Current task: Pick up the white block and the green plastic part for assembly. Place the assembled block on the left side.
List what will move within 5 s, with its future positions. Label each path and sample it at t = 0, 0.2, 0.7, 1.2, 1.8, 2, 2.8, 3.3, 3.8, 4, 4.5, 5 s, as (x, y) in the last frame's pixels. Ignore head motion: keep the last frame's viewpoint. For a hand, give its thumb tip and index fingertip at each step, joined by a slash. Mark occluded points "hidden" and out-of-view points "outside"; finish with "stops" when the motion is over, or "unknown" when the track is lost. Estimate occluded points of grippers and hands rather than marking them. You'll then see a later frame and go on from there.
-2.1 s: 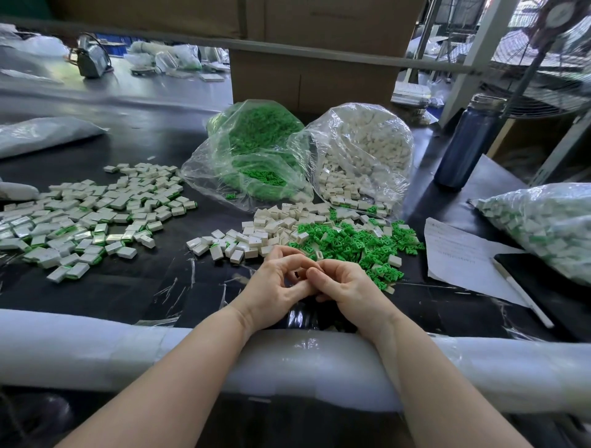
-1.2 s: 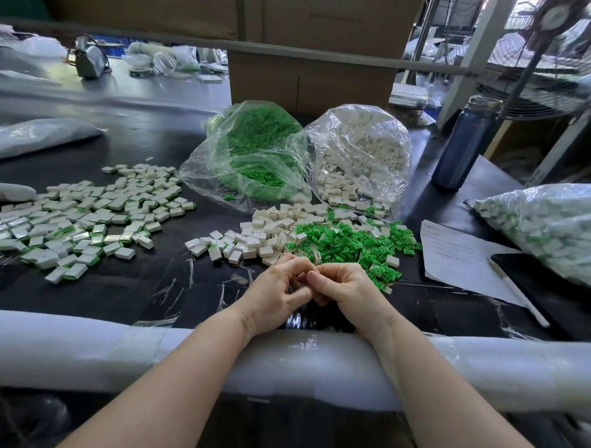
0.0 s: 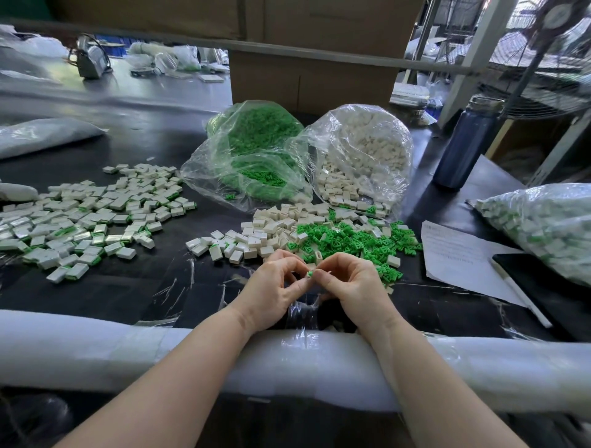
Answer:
white block with green insert: (307, 273) (309, 273) (231, 245) (220, 250) (207, 255) stops
white block: hidden hidden (294, 268) (294, 268) (295, 273) (296, 275) (301, 271) (300, 267) (305, 271) (307, 273) (307, 283) (307, 273)
green plastic part: hidden hidden hidden hidden (355, 272) (355, 272) (326, 263) (319, 267) (313, 270) (313, 273) hidden hidden
left hand: (314, 277)/(313, 277) (313, 276)/(314, 274) (235, 244)/(224, 229) (242, 251)/(218, 233) (294, 267)/(295, 250) (298, 270)/(296, 260) (304, 273)/(305, 266) (303, 268)/(305, 261) (306, 270)/(309, 266) (308, 272)/(313, 268) (309, 279)/(316, 279) (309, 270)/(316, 266)
right hand: (310, 274)/(313, 274) (312, 268)/(313, 272) (336, 255)/(338, 263) (367, 262)/(361, 257) (360, 277)/(348, 265) (358, 279)/(347, 265) (325, 263)/(322, 260) (316, 269)/(316, 264) (311, 274)/(312, 271) (313, 271)/(311, 269) (309, 284)/(315, 277) (311, 271)/(315, 268)

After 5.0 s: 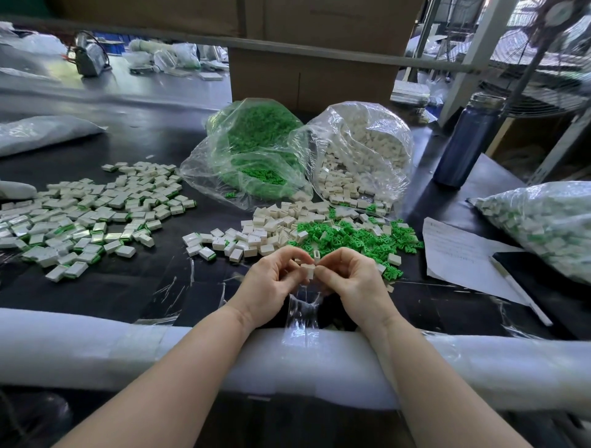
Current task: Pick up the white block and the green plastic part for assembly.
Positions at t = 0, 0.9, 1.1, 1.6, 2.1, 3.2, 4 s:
left hand: (309, 269)/(316, 264) (308, 271)/(312, 276) (309, 275)/(313, 280) (314, 274)/(320, 268) (309, 276)/(316, 273) (317, 287)/(322, 282) (317, 285)/(321, 280)
right hand: (311, 269)/(315, 266) (311, 274)/(313, 280) (307, 278)/(311, 283) (308, 271)/(315, 274) (308, 273)/(312, 275) (304, 273)/(296, 284) (305, 267)/(296, 283)

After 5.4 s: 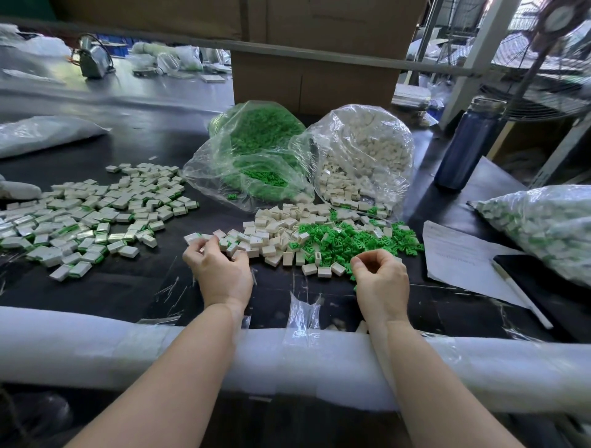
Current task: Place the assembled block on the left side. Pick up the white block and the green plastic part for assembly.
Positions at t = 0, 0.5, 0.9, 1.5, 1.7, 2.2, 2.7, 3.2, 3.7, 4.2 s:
white block: (309, 269) (309, 269) (310, 270) (306, 276) (303, 281) (299, 272) (308, 260) stops
green plastic part: hidden hidden (353, 270) (351, 270) (350, 271) (335, 258) (338, 253) (323, 261) stops
left hand: (237, 248)/(220, 237) (268, 253)/(271, 239) (312, 276)/(317, 253) (309, 272)/(314, 255) (310, 273)/(312, 266) (304, 274)/(308, 262) (314, 260)/(316, 252) (312, 262)/(315, 254) (311, 256)/(307, 252) (312, 258)/(313, 253)
right hand: (353, 256)/(353, 260) (359, 268)/(352, 257) (349, 269)/(346, 258) (344, 266)/(343, 254) (343, 266)/(344, 257) (335, 254)/(330, 251) (339, 250)/(332, 243) (324, 260)/(321, 255) (321, 261)/(321, 259) (319, 263)/(320, 260)

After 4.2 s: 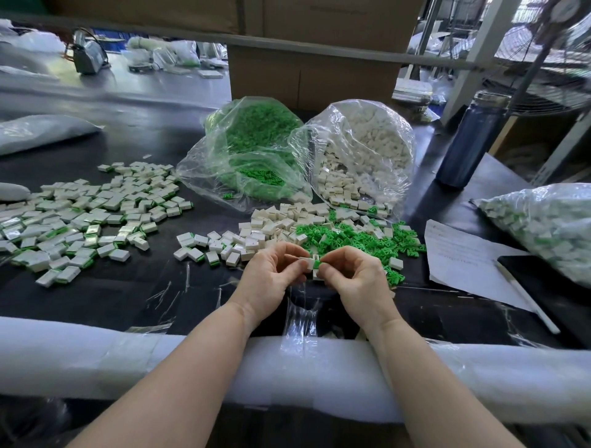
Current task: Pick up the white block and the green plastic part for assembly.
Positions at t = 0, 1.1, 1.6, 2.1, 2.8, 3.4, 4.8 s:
white block: (307, 264) (309, 264) (310, 273) (312, 282) (306, 267) (304, 265) (312, 282)
left hand: (310, 261)/(311, 256) (309, 262)/(310, 258) (311, 268)/(318, 268) (312, 275)/(322, 277) (308, 262)/(314, 259) (303, 257)/(310, 255) (312, 277)/(316, 279)
right hand: (317, 267)/(318, 264) (315, 268)/(317, 267) (314, 273)/(320, 265) (309, 281)/(321, 272) (341, 286)/(322, 257) (343, 274)/(327, 260) (313, 275)/(318, 287)

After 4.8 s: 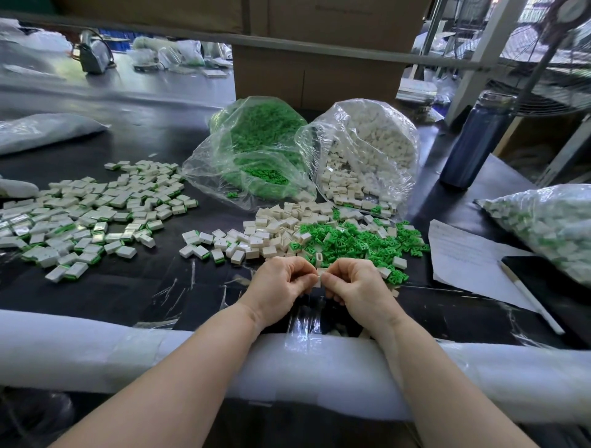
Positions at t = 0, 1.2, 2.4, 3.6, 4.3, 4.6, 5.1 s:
white block: (316, 280) (309, 268) (312, 275) (311, 275) (315, 262) (315, 261) (318, 269)
left hand: (316, 275)/(320, 278) (315, 268)/(321, 263) (327, 284)/(334, 277) (326, 283)/(331, 276) (316, 267)/(322, 259) (316, 269)/(319, 258) (322, 276)/(321, 263)
right hand: (317, 274)/(322, 285) (322, 260)/(320, 263) (314, 272)/(305, 276) (314, 266)/(308, 277) (315, 270)/(318, 268) stops

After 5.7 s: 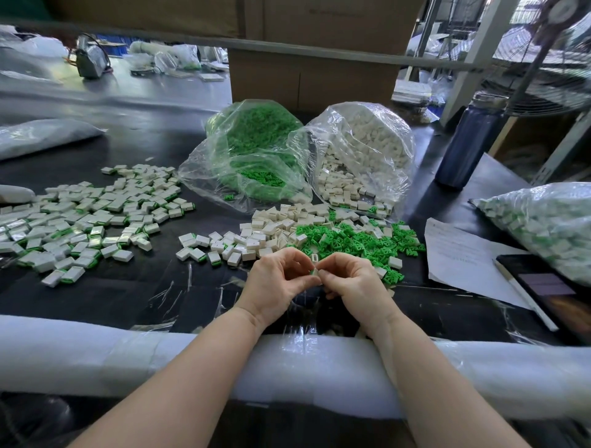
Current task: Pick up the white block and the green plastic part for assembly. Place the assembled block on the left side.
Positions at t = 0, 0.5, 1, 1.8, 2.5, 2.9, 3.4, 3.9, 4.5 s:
white block: (314, 272) (314, 272) (314, 271) (314, 273) (311, 268) (232, 245) (228, 246) stops
white block: hidden hidden hidden hidden hidden (319, 274) (319, 274) (308, 279) (307, 278)
green plastic part: hidden hidden hidden hidden hidden (336, 280) (336, 280) (327, 283) (321, 272)
left hand: (321, 280)/(315, 269) (319, 280)/(312, 270) (320, 279)/(311, 269) (323, 282)/(314, 274) (313, 266)/(306, 255) (240, 238)/(237, 227) (272, 250)/(270, 237) (318, 278)/(316, 273) (318, 278)/(316, 265)
right hand: (315, 272)/(312, 273) (315, 271)/(310, 273) (314, 271)/(310, 273) (314, 273)/(310, 274) (316, 267)/(315, 262) (341, 254)/(340, 255) (351, 275)/(337, 270) (339, 275)/(328, 273) (319, 269)/(327, 270)

